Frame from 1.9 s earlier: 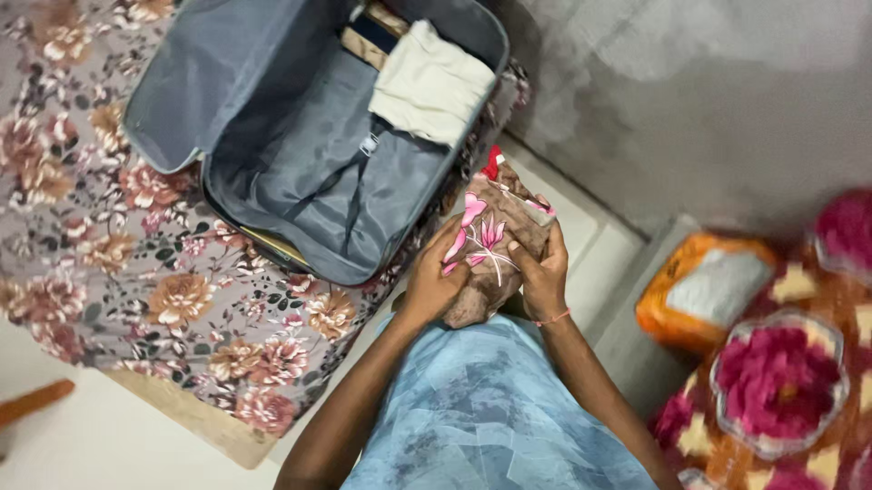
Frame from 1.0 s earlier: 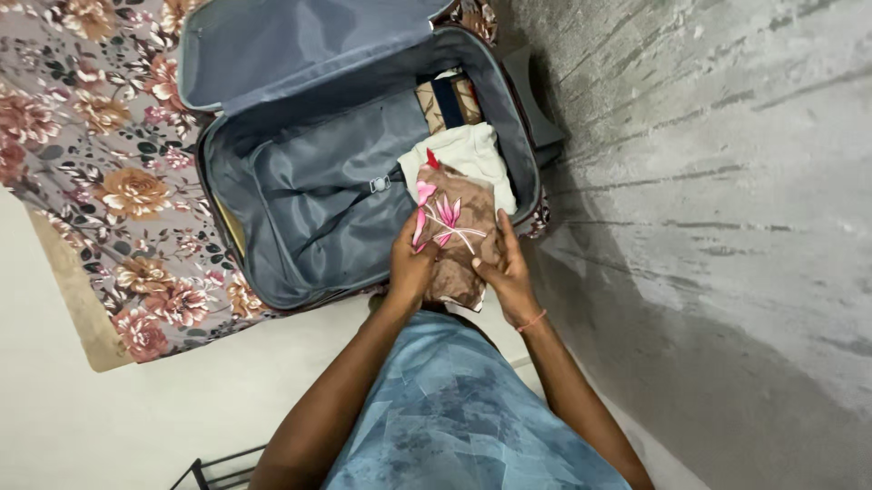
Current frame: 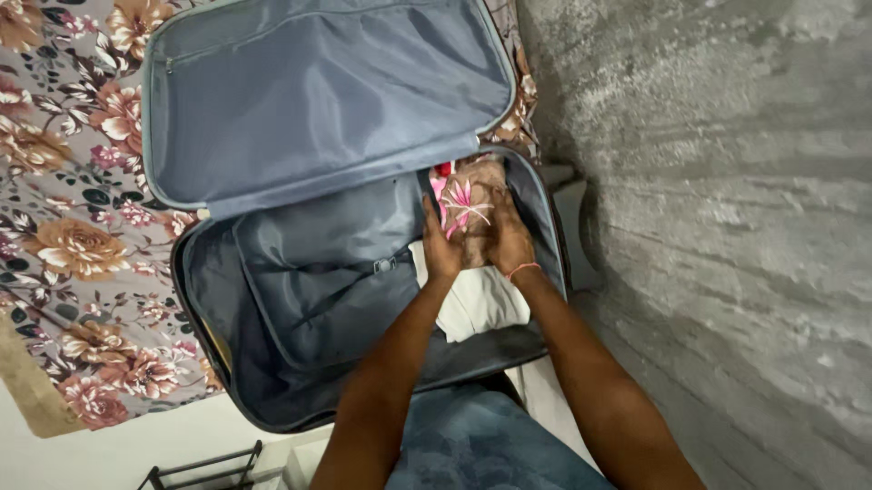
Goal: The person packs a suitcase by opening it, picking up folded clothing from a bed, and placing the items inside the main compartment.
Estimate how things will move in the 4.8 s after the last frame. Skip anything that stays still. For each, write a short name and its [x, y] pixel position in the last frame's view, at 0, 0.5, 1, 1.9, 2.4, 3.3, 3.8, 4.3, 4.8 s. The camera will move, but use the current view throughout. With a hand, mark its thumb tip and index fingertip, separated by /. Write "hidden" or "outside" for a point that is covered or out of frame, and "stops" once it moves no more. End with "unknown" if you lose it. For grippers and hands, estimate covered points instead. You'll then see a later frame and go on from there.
left hand: [462, 228]/[426, 196] [475, 238]/[467, 204] [460, 300]/[461, 274] outside outside outside outside outside outside
right hand: [496, 240]/[497, 187] [493, 230]/[495, 175] [496, 307]/[492, 267] outside outside outside outside outside outside

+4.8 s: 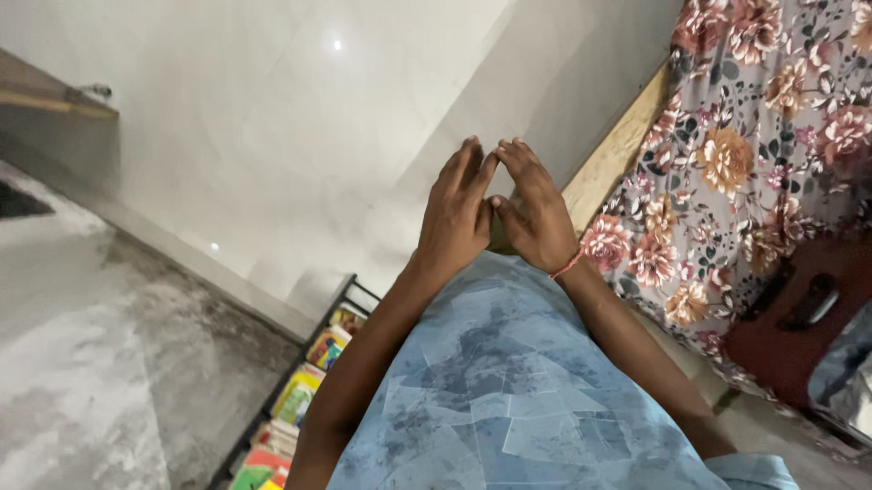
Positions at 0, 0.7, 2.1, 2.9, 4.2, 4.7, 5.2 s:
left hand: [488, 198]/[492, 150] outside outside outside outside outside outside
right hand: [498, 203]/[501, 149] outside outside outside outside outside outside

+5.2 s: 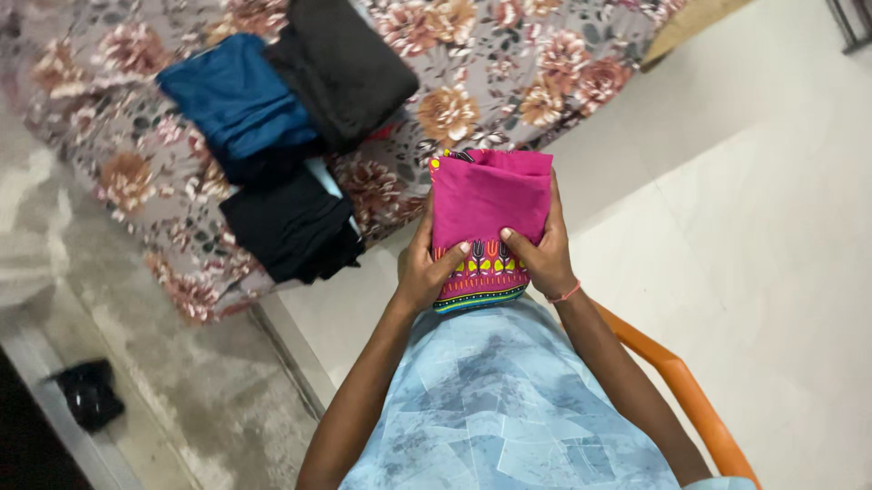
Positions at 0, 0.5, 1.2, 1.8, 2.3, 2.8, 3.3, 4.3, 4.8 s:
folded pink cloth with patterned border: [488, 226] [613, 163] [809, 73] outside outside outside outside outside outside
left hand: [465, 247]/[433, 192] [568, 182]/[563, 124] [731, 96]/[749, 47] outside outside outside outside outside outside
right hand: [503, 230]/[543, 167] [611, 183]/[669, 138] [776, 112]/[827, 91] outside outside outside outside outside outside

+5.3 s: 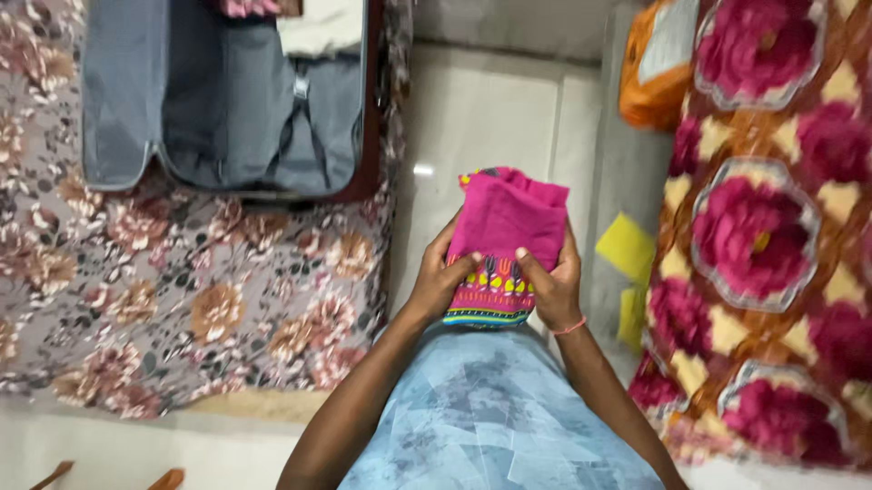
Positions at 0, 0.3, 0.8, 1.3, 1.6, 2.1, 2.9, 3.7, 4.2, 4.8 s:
folded pink cloth with patterned border: [504, 245] [518, 143] [447, 48] outside outside outside outside outside outside outside
left hand: [479, 255]/[473, 207] [498, 166]/[477, 121] [425, 61]/[405, 32] outside outside outside outside outside outside outside
right hand: [519, 245]/[544, 202] [535, 145]/[546, 106] [457, 38]/outside outside outside outside outside outside outside outside

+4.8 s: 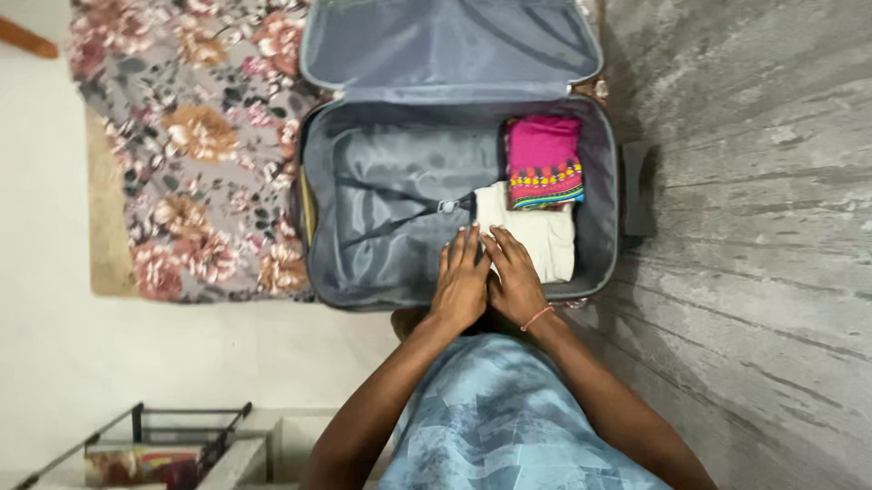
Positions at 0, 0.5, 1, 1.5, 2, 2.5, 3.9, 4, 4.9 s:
left hand: [480, 283]/[489, 242] [453, 364]/[443, 324] [370, 422]/[321, 396] [210, 474]/[141, 461] [83, 477]/[3, 476] outside outside outside outside
right hand: [494, 276]/[484, 234] [459, 351]/[437, 327] [363, 416]/[333, 394] [195, 475]/[154, 457] [61, 471]/[11, 470] outside outside outside outside

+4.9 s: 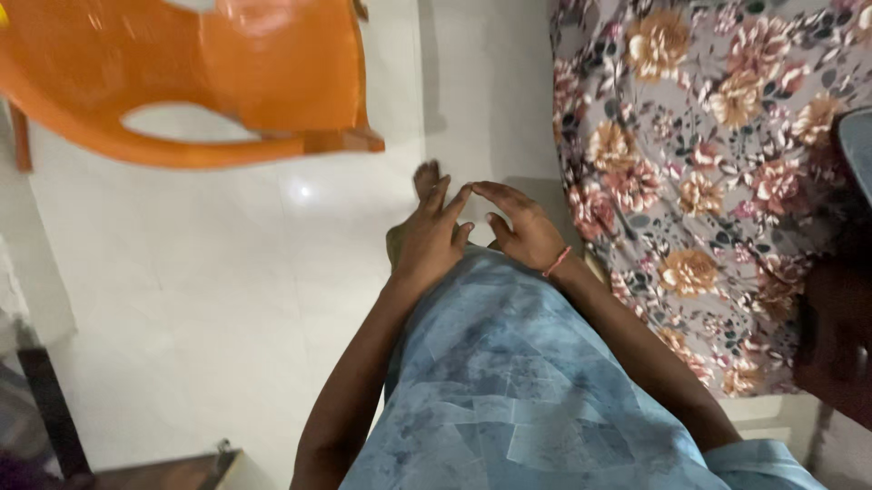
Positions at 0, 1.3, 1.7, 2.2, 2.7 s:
left hand: [472, 228]/[468, 186] outside outside outside outside
right hand: [488, 218]/[473, 185] outside outside outside outside

